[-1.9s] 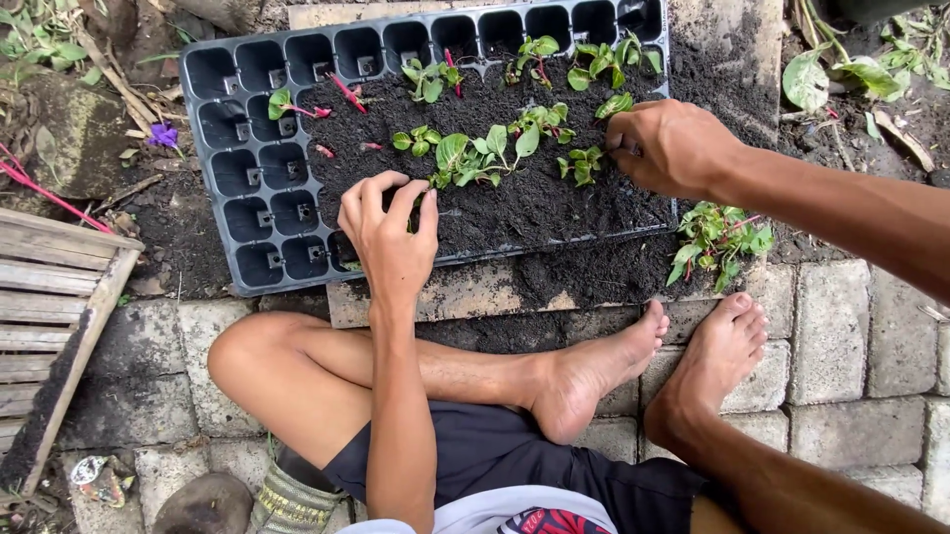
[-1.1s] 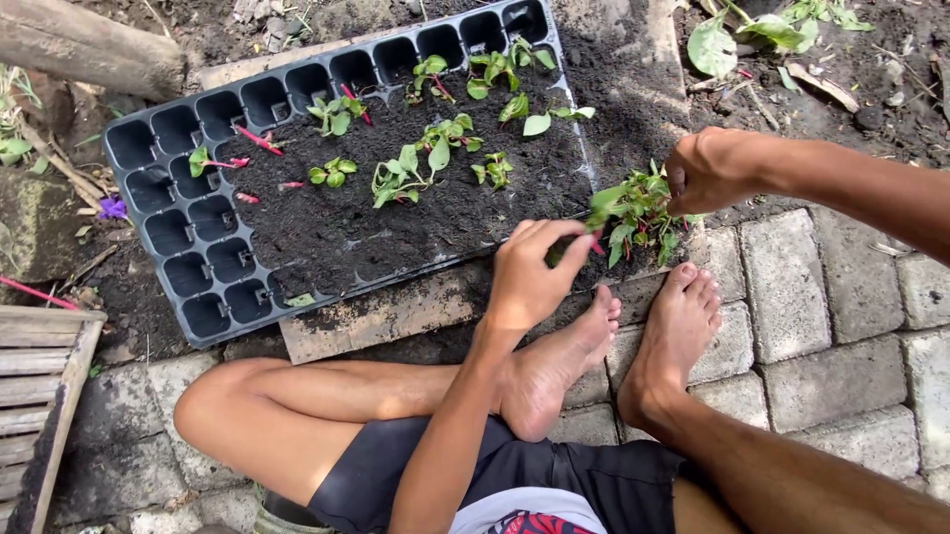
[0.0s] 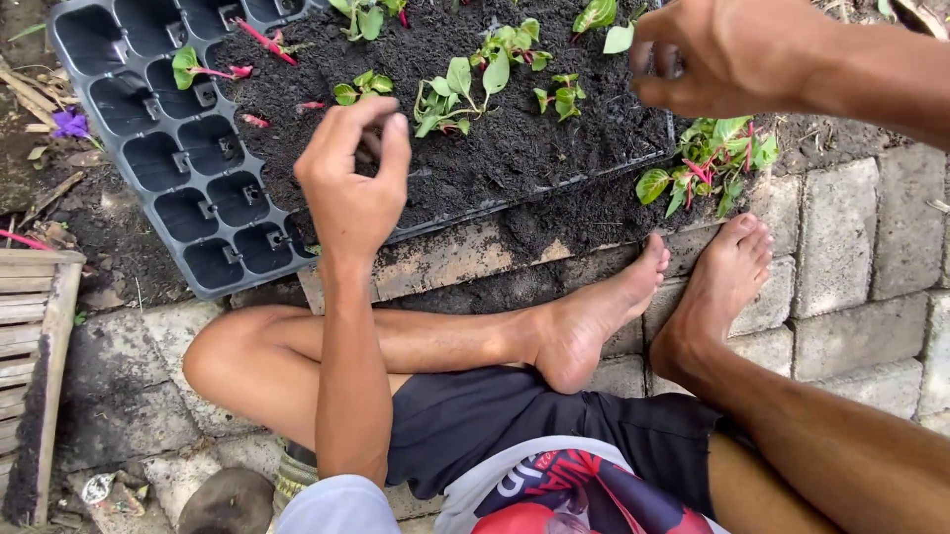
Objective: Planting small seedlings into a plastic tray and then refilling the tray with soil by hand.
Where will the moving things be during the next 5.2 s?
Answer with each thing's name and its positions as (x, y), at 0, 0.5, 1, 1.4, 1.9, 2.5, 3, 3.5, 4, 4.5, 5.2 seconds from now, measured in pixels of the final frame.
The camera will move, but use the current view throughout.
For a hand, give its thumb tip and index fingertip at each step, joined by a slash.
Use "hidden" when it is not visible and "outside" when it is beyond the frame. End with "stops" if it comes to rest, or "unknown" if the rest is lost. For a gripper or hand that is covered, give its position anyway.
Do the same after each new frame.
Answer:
small yellow-green seedling: (560, 98) (560, 98) (532, 103) (546, 86) (698, 87) (751, 113) hidden hidden hidden hidden hidden
small green sprig: hidden (459, 108) (459, 112) (458, 119) (513, 117) (727, 125) hidden hidden hidden hidden hidden
seedling with pale oval leaves: (481, 80) (481, 80) (481, 80) (481, 80) (481, 80) (481, 80) (481, 80) (488, 67) (518, 84) (679, 157) hidden
long pale-leaved seedling: (620, 37) (620, 37) (620, 37) (620, 37) (620, 37) (620, 37) (620, 37) (628, 18) (682, 18) (746, 125) hidden
left hand: (398, 124)/(397, 102) (449, 143)/(451, 118) (442, 136)/(452, 116) (446, 144)/(454, 125) (503, 150)/(516, 131) (729, 153)/(738, 130) (511, 111)/(515, 84) (495, 102)/(505, 72) (511, 117)/(528, 83) (690, 175)/(712, 148) (340, 100)/(337, 70)
right hand: (655, 87)/(649, 70) (579, 101)/(567, 84) (556, 106)/(537, 93) (567, 89)/(554, 63) (710, 106)/(705, 93) (757, 124)/(758, 112) (717, 83)/(718, 63) outside outside (776, 144)/(773, 150) (683, 68)/(683, 76)

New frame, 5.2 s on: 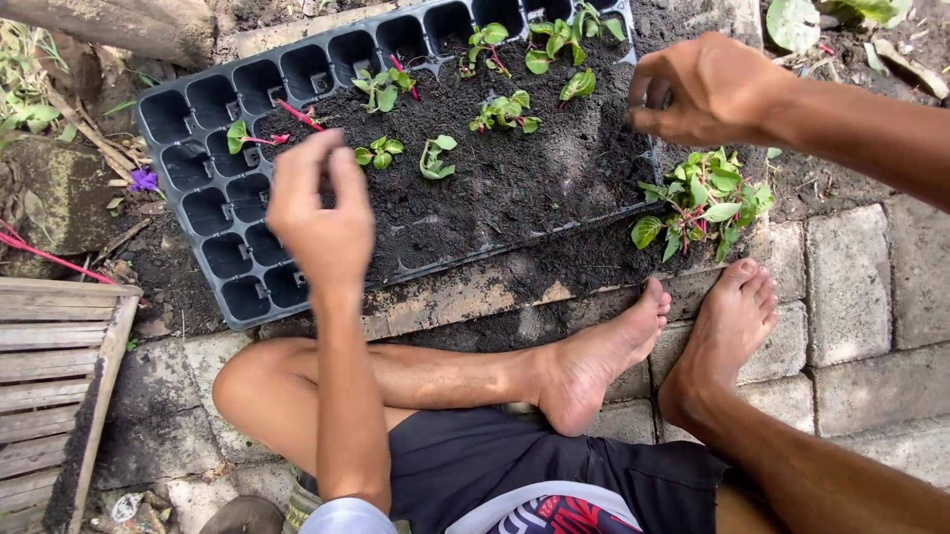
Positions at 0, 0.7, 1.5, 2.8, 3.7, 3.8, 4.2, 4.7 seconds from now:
seedling with folded green leaves: (577, 85) (553, 86) (614, 76) hidden hidden hidden hidden hidden
short dark pink stem cutting: (334, 156) (334, 156) (334, 156) (334, 156) (334, 156) (326, 162) (490, 207) hidden
bushy green seedling: (514, 111) (514, 111) (514, 111) (514, 111) (495, 116) (507, 108) (645, 130) (725, 175)
left hand: (348, 155)/(347, 134) (264, 192)/(245, 166) (283, 191)/(272, 172) (323, 170)/(308, 144) (318, 180)/(312, 161) (312, 178)/(305, 161) (478, 196)/(477, 179) (667, 210)/(674, 182)
right hand: (646, 123)/(648, 130) (576, 112)/(554, 87) (630, 115)/(632, 108) (626, 148)/(625, 147) (525, 121)/(523, 122) (536, 113)/(536, 113) (661, 142)/(661, 141) (733, 198)/(768, 178)

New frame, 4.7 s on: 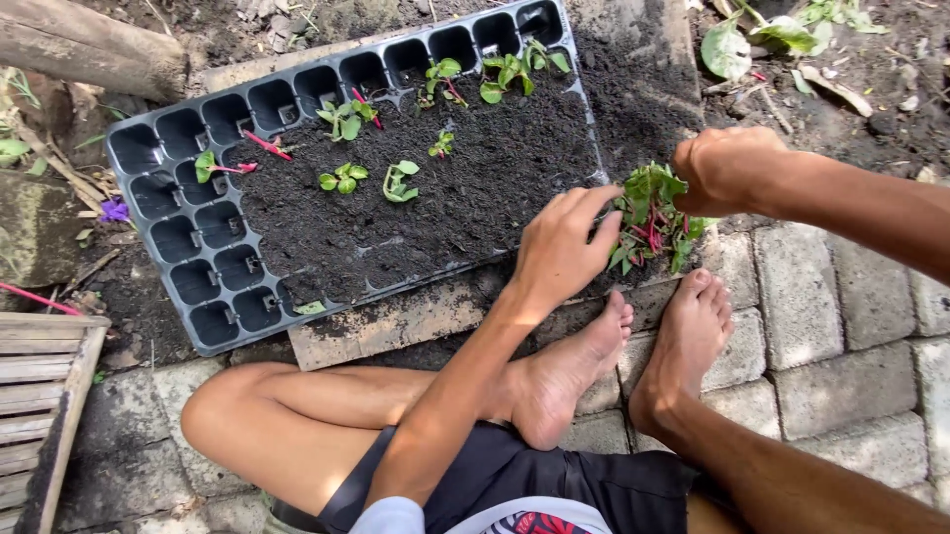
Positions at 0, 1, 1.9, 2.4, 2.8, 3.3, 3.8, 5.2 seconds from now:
small red-stemmed seedling: (441, 144) (421, 152) (547, 154) (660, 191) hidden hidden hidden hidden
round-leaved rosette seedling: (343, 178) (343, 183) (404, 206) (631, 201) hidden hidden hidden hidden
curled pale green seedling: (399, 181) (399, 181) (399, 181) (399, 181) (399, 181) (399, 181) (387, 201) (596, 205)
single-leaf pink-stemmed seedling: (217, 168) (217, 168) (217, 168) (217, 168) (217, 168) (217, 168) (195, 176) (483, 229)
left hand: (612, 215)/(616, 189) (329, 204)/(325, 180) (401, 219)/(398, 199) (629, 222)/(625, 194) (426, 176)/(433, 163) (186, 198)/(183, 183) (215, 200)/(211, 182) (482, 270)/(493, 253)
right hand: (673, 205)/(703, 185) (449, 166)/(431, 147) (554, 162)/(553, 158) (665, 200)/(673, 192) (627, 170)/(638, 163) (410, 195)/(397, 172) (383, 190)/(376, 184) (628, 228)/(623, 219)

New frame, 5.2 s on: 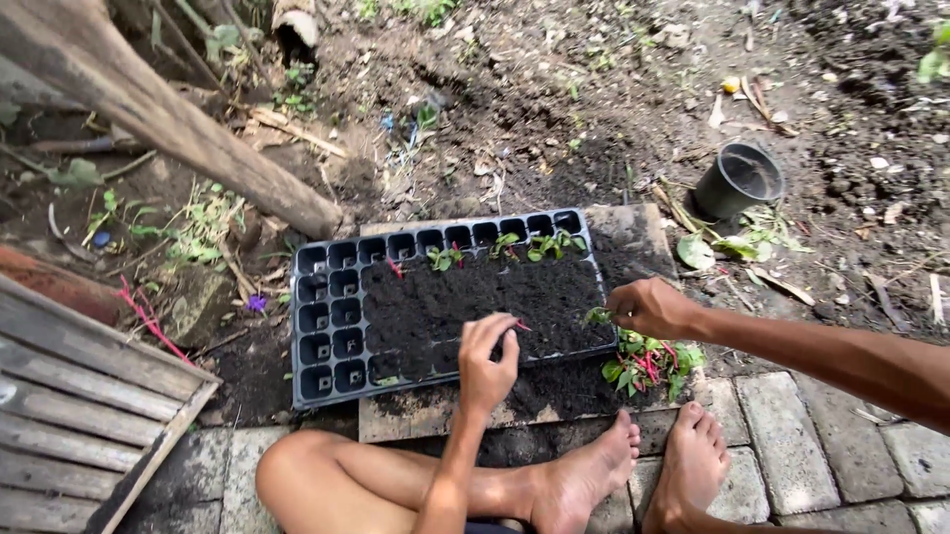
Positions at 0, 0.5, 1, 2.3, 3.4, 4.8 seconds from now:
curled pale green seedling: (598, 316) (640, 316) hidden hidden hidden hidden
single-leaf pink-stemmed seedling: (515, 325) (627, 321) hidden hidden hidden hidden
long red stem cutting: (395, 268) (395, 268) (395, 268) (414, 300) hidden hidden
broad-leaved green seedling: (545, 246) (545, 246) (545, 246) (545, 246) (545, 246) (594, 261)
gray-green leafy seedling: (439, 258) (439, 258) (439, 258) (439, 258) (439, 258) (417, 268)
left hand: (511, 330)/(517, 319) (635, 331)/(635, 328) (458, 311)/(461, 302) (429, 304)/(432, 291) (464, 290)/(459, 278) (445, 284)/(439, 271)
right hand: (619, 324)/(616, 320) (649, 334)/(644, 320) (607, 294)/(614, 291) (582, 260)/(585, 255) (555, 267)/(555, 261) (602, 266)/(604, 260)

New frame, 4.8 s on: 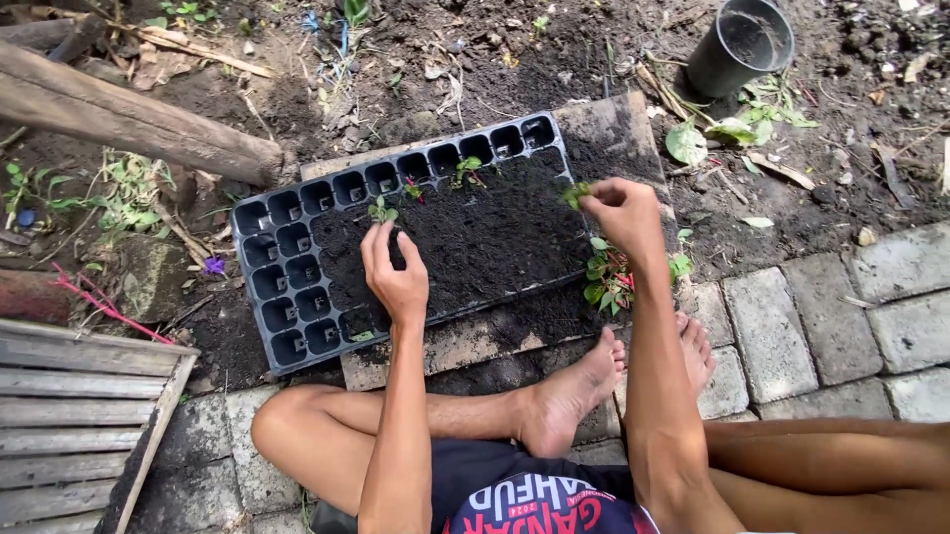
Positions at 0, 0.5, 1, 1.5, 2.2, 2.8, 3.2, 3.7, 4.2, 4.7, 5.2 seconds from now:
broad-leaved green seedling: (576, 194) (639, 233) hidden hidden hidden hidden hidden hidden hidden hidden hidden
gray-green leafy seedling: (382, 211) (616, 239) hidden hidden hidden hidden hidden hidden hidden hidden hidden
red stem with small leaf: (413, 190) (413, 190) (413, 190) (422, 181) (500, 199) hidden hidden hidden hidden hidden hidden
green seedling with red root: (468, 172) (468, 172) (468, 172) (460, 168) (623, 196) hidden hidden hidden hidden hidden hidden
tiny green plant scrap: hidden hidden hidden hidden (454, 177) (454, 177) (453, 179) (453, 184) (590, 233) hidden hidden
left hand: (406, 233)/(398, 219) (625, 261)/(622, 252) (438, 214)/(432, 203) (443, 214)/(432, 196) (524, 228)/(516, 214) (473, 213)/(472, 199) (475, 211)/(460, 187) (479, 211)/(460, 189) (584, 238)/(587, 236) (385, 279)/(388, 266) (269, 280)/(257, 287)
right hand: (583, 202)/(586, 195) (640, 243)/(642, 240) (507, 195)/(510, 186) (476, 187)/(478, 182) (626, 223)/(627, 221) (533, 198)/(539, 188) (490, 176)/(503, 169) (546, 201)/(551, 200) (638, 246)/(640, 247) (590, 192)/(595, 180) (556, 173)/(569, 164)

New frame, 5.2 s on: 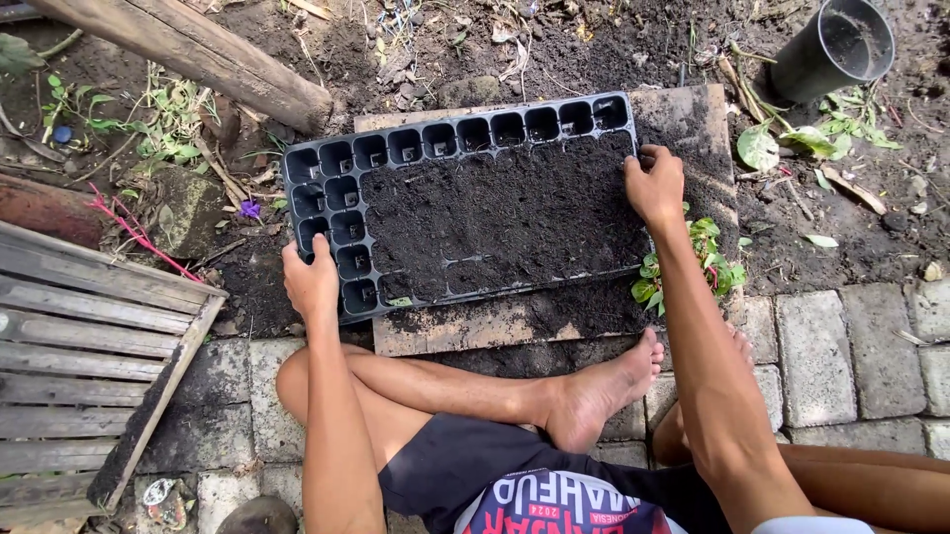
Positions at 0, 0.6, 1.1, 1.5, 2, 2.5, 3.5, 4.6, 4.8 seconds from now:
black plastic seedling tray: (469, 205) (465, 207) (478, 210) (469, 206) (438, 128) (442, 113) (465, 156) (483, 168) (492, 183)
left hand: (319, 236)/(303, 241) (317, 243)/(313, 244) (324, 244)/(318, 244) (307, 240)/(303, 238) (262, 193)/(267, 181) (281, 191)/(282, 175) (302, 264)/(308, 258) (299, 254)/(297, 253) (302, 256)/(300, 257)
right hand: (628, 160)/(642, 151) (607, 159)/(627, 157) (625, 160)/(636, 159) (632, 135)/(634, 151) (642, 53)/(640, 69) (648, 23)/(634, 33) (684, 82)/(656, 103) (725, 80)/(687, 85) (747, 99)/(701, 76)

